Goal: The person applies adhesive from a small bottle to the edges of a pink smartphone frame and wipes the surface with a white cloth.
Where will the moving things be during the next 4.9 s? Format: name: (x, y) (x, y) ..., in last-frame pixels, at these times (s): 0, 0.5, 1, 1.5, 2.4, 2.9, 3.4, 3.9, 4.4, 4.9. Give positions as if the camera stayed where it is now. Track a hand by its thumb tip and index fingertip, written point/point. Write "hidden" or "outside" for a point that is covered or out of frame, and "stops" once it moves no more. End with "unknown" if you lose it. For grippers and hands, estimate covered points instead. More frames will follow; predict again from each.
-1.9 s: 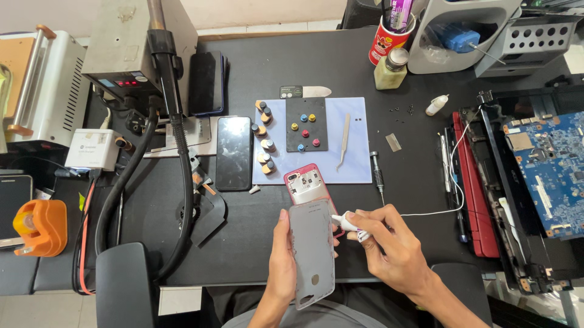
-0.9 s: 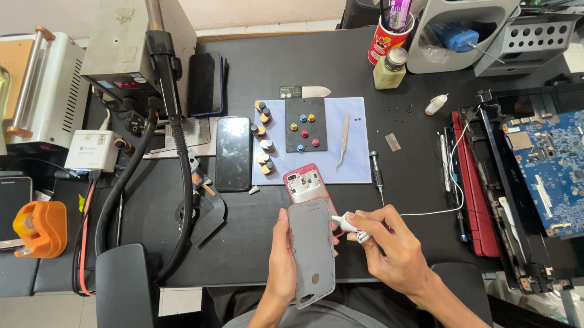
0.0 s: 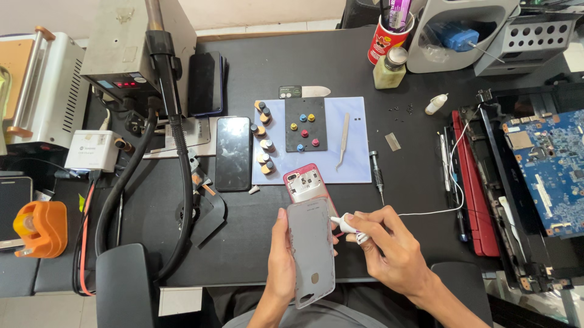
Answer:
left hand: (279, 214)/(325, 213) (279, 213)/(325, 211) (277, 212)/(324, 211) (277, 211)/(323, 210) (277, 210)/(320, 207) (275, 210)/(319, 206) (274, 208)/(318, 204) (272, 207)/(317, 204) stops

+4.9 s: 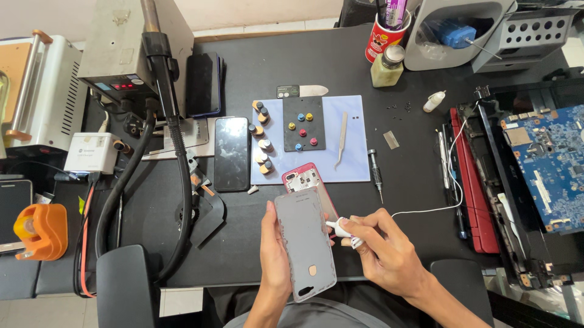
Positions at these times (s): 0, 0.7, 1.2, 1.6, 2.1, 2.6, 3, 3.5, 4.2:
left hand: (268, 206)/(313, 202) (267, 206)/(311, 199) (266, 206)/(310, 197) (265, 206)/(306, 196) stops

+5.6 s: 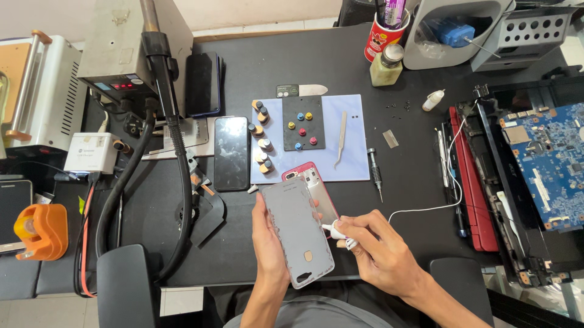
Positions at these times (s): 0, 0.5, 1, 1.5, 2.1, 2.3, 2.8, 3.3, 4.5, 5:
left hand: (259, 198)/(301, 189) (258, 197)/(301, 187) (258, 195)/(301, 188) (263, 193)/(303, 186) (272, 190)/(308, 185) (271, 190)/(308, 185) (269, 189)/(308, 183) (266, 187)/(306, 182) (263, 186)/(304, 181) (262, 185)/(303, 180)

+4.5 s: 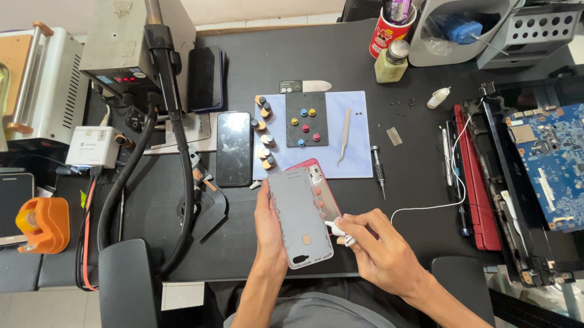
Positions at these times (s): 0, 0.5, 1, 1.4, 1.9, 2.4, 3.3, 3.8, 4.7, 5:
grey phone back cover: (300, 219) (299, 218) (298, 217) (297, 216) (297, 215) (296, 214) (295, 212) (295, 212) (292, 209) (291, 207)
left hand: (265, 182)/(306, 177) (264, 180)/(305, 176) (262, 179)/(304, 175) (262, 179)/(303, 175) (260, 179)/(302, 173) (260, 178)/(301, 172) (260, 177)/(299, 170) (259, 177)/(298, 169) (258, 176)/(295, 165) (257, 174)/(294, 163)

